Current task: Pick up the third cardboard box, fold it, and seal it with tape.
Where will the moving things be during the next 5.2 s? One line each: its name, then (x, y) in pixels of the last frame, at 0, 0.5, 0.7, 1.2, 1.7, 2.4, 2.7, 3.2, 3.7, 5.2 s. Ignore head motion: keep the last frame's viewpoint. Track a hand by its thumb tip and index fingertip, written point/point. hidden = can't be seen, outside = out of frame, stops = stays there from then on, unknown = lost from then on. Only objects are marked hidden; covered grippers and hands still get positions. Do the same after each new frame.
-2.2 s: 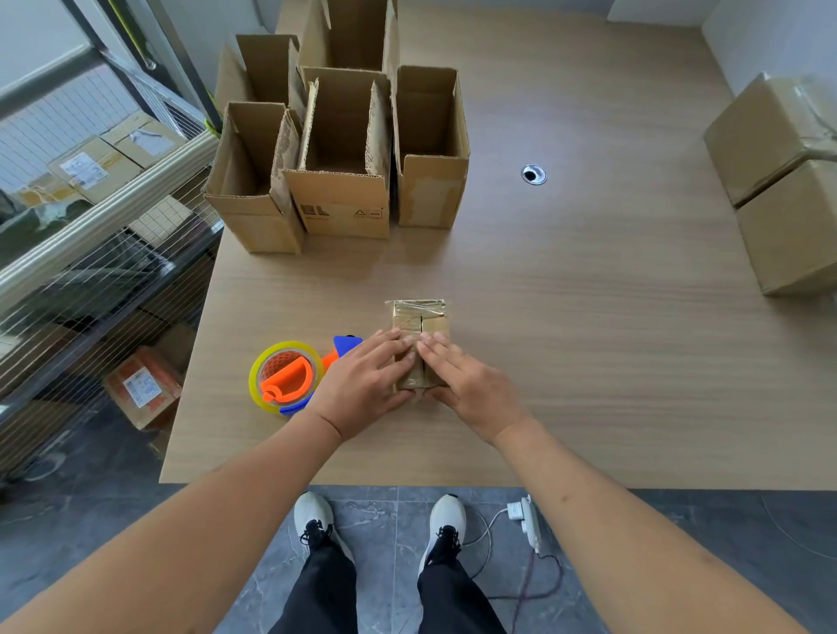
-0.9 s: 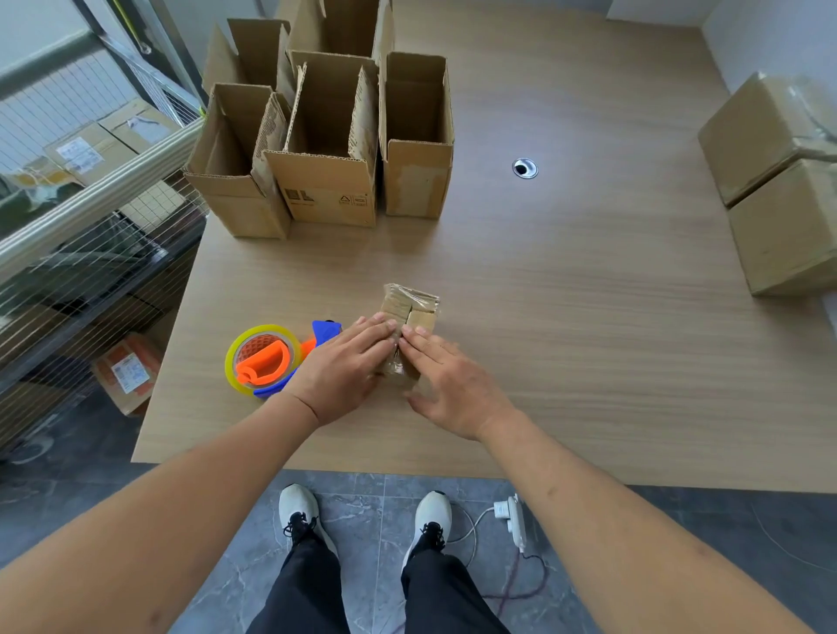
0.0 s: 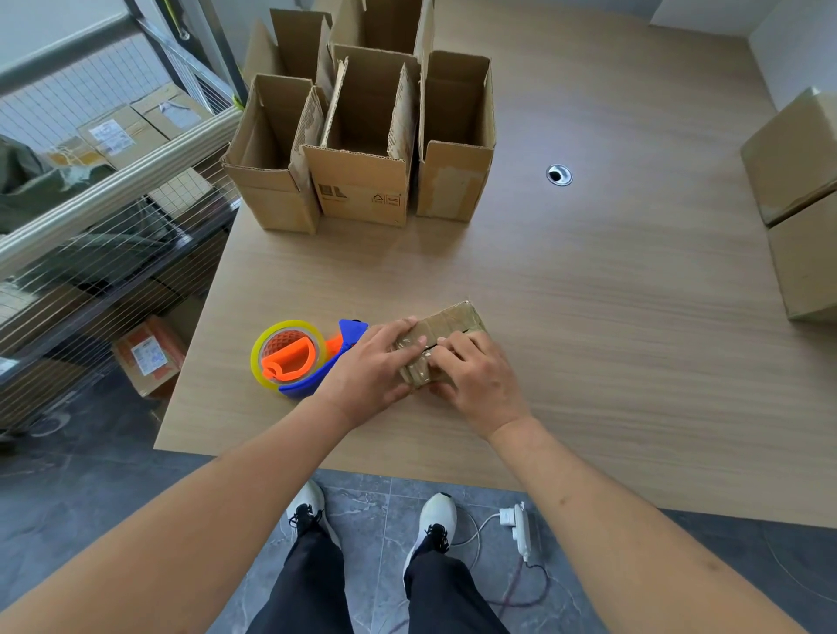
small cardboard box: (441, 342) (443, 343) (434, 345) (437, 347) (435, 339) (438, 334) (438, 340) (439, 340) (440, 341) (482, 341)
left hand: (411, 389)/(419, 342) (408, 388)/(420, 351) (420, 398)/(417, 351) (414, 364)/(425, 336) (418, 400)/(438, 361) (411, 363)/(434, 359) (419, 391)/(425, 362) (411, 388)/(426, 360) (398, 381)/(419, 365) (433, 287)/(463, 225)
right hand: (436, 380)/(438, 360) (435, 376)/(438, 365) (436, 390)/(439, 354) (452, 390)/(448, 369) (452, 382)/(453, 375) (410, 379)/(443, 363) (439, 390)/(440, 377) (463, 386)/(439, 367) (448, 373)/(447, 363) (439, 334)/(536, 279)

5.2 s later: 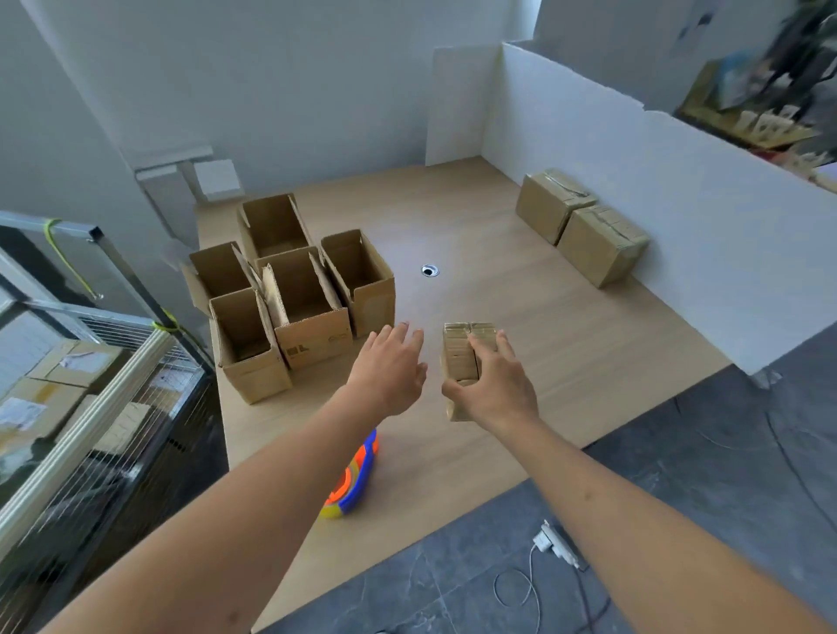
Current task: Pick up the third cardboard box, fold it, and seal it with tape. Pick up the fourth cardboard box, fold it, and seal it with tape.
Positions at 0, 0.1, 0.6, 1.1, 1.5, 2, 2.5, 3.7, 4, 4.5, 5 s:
small cardboard box: (469, 369) (489, 358) (659, 330) (766, 304) (733, 283) (689, 272) (645, 282) (641, 288) stops
left hand: (424, 361)/(420, 323) (446, 352)/(440, 312) (635, 327)/(617, 288) (757, 290)/(734, 262) (719, 262)/(707, 239) (681, 249)/(667, 239) (644, 269)/(629, 256) (653, 213)/(622, 208) (596, 225)/(567, 223) (441, 295)/(413, 285) (384, 287)/(365, 276)
right hand: (445, 381)/(471, 330) (466, 371)/(495, 319) (662, 343)/(684, 286) (783, 309)/(797, 262) (743, 277)/(755, 246) (705, 263)/(701, 243) (658, 280)/(653, 259) (668, 208)/(645, 202) (611, 211)/(589, 210) (464, 286)/(451, 275) (403, 284)/(397, 274)

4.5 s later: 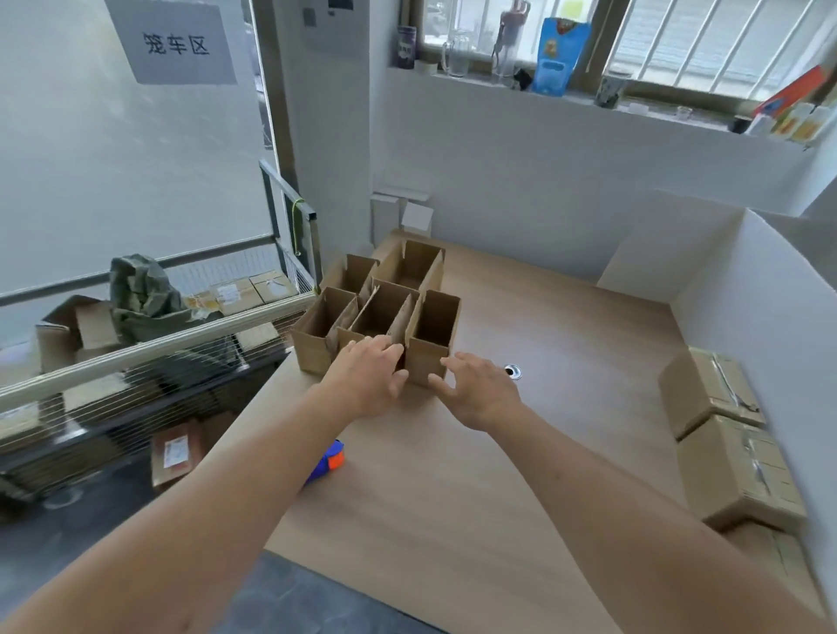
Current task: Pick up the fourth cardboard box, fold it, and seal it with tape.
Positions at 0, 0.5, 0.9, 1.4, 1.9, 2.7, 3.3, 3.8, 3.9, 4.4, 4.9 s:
medium oblong cardboard box: (433, 336) (433, 336) (433, 338) (441, 405) (437, 446) (428, 433) (406, 429) (389, 433) (384, 436) (390, 436) (391, 431)
blue and orange tape dispenser: (326, 461) (326, 461) (326, 461) (326, 461) (326, 461) (326, 461) (298, 452) (313, 405) (329, 393) (360, 413) (362, 412)
left hand: (405, 368)/(400, 348) (406, 343)/(405, 328) (410, 340)/(411, 328) (417, 364)/(424, 350) (412, 403)/(415, 390) (406, 430)/(391, 402) (309, 484)/(323, 424) (311, 430)/(322, 379) (324, 417)/(343, 373) (344, 430)/(384, 406) (341, 429)/(386, 407)
right hand: (431, 374)/(444, 363) (428, 353)/(437, 344) (436, 353)/(432, 351) (465, 424)/(450, 421) (486, 460)/(468, 447) (425, 437)/(443, 418) (406, 433)/(419, 414) (396, 436)/(400, 414) (393, 441)/(397, 416) (413, 443)/(419, 419) (398, 430)/(398, 420)

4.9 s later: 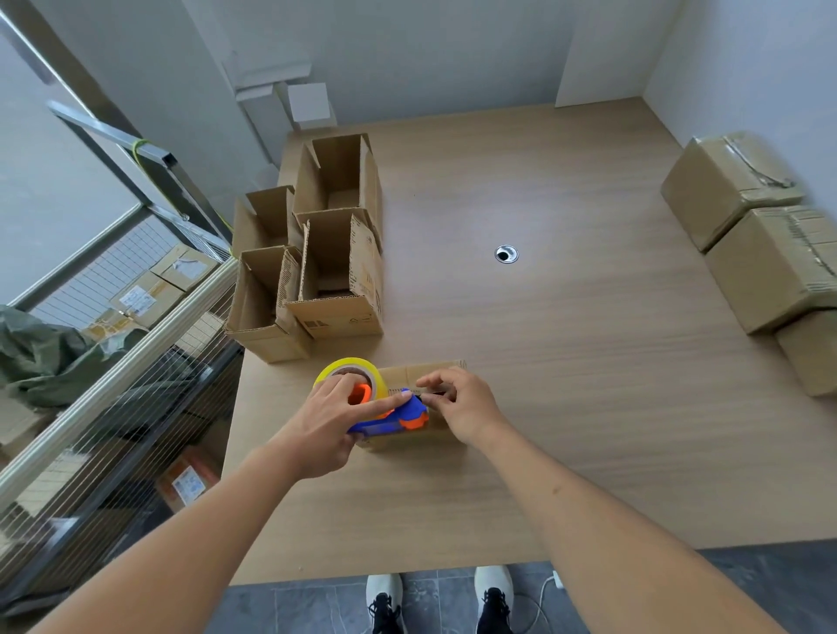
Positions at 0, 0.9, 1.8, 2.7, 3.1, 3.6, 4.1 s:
blue and orange tape dispenser: (371, 401) (351, 397) (356, 394) (352, 395) (313, 408) (268, 422) (284, 426)
left hand: (357, 431)/(400, 385) (359, 417)/(378, 375) (360, 411)/(387, 373) (365, 414)/(389, 373) (331, 400)/(359, 380) (285, 409)/(311, 391) (298, 415)/(319, 401)
right hand: (423, 398)/(418, 388) (433, 387)/(433, 392) (474, 390)/(475, 393) (440, 377)/(441, 356) (435, 379)/(445, 353) (433, 386)/(419, 356) (432, 383)/(412, 365)

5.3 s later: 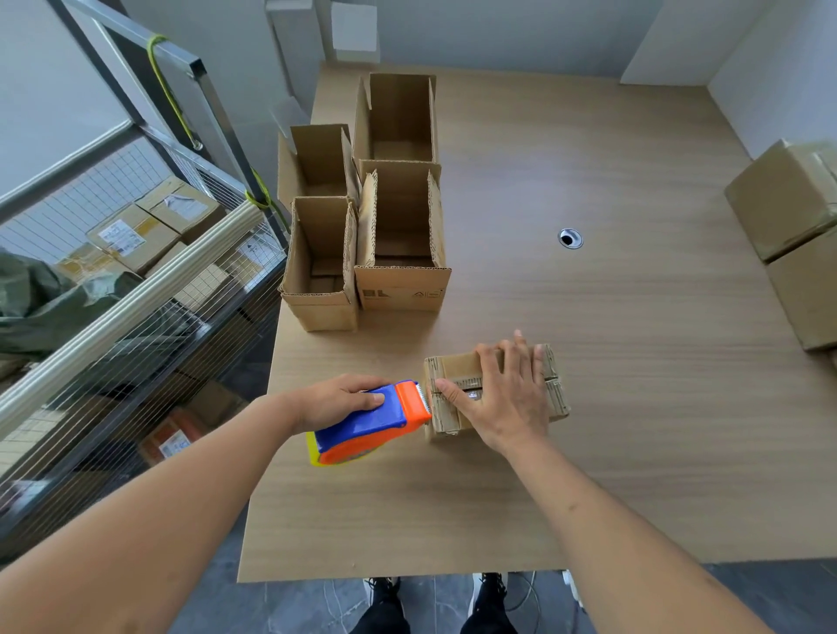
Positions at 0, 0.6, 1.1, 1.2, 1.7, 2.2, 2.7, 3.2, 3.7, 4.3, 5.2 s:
medium oblong cardboard box: (494, 391) (495, 396) (480, 394) (486, 396) (486, 396) (486, 396) (484, 389) (480, 384) (476, 385) (492, 394) (494, 382)
blue and orange tape dispenser: (369, 424) (351, 425) (373, 448) (387, 455) (416, 491) (367, 463) (379, 459) stops
left hand: (381, 396)/(392, 387) (364, 408)/(380, 377) (370, 456)/(406, 408) (383, 463)/(421, 417) (413, 488)/(455, 441) (375, 452)/(411, 423) (387, 448)/(414, 418) (389, 445)/(411, 418) (393, 446)/(409, 413) (394, 454)/(418, 406) (387, 460)/(416, 408)
right hand: (443, 379)/(480, 353) (422, 391)/(477, 343) (468, 449)/(437, 405) (458, 429)/(436, 407) (492, 449)/(487, 455) (544, 446)/(541, 445) (490, 416)/(493, 374) (444, 438)/(450, 389) (453, 443)/(451, 386) (507, 452)/(480, 400) (463, 442)/(468, 373)

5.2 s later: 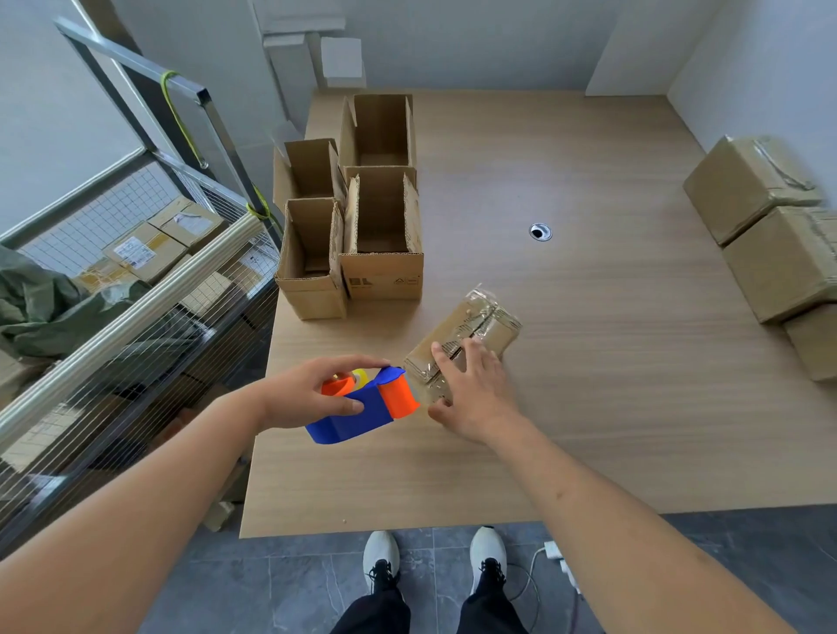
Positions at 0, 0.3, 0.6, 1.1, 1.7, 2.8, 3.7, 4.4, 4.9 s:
blue and orange tape dispenser: (360, 404) (375, 414) (396, 415) (414, 430) (371, 420) (380, 420) (385, 413) stops
left hand: (364, 405)/(389, 362) (373, 418)/(405, 375) (393, 419)/(425, 376) (414, 426)/(445, 389) (381, 410)/(407, 383) (378, 412)/(404, 387) (393, 407)/(401, 373) (386, 402)/(393, 373) (392, 392)/(397, 369)
right hand: (435, 399)/(439, 341) (478, 397)/(448, 361) (442, 393)/(435, 384) (474, 405)/(469, 405) (524, 393)/(521, 395) (452, 381)/(460, 342) (447, 384)/(458, 341) (437, 394)/(461, 353) (418, 425)/(457, 341)

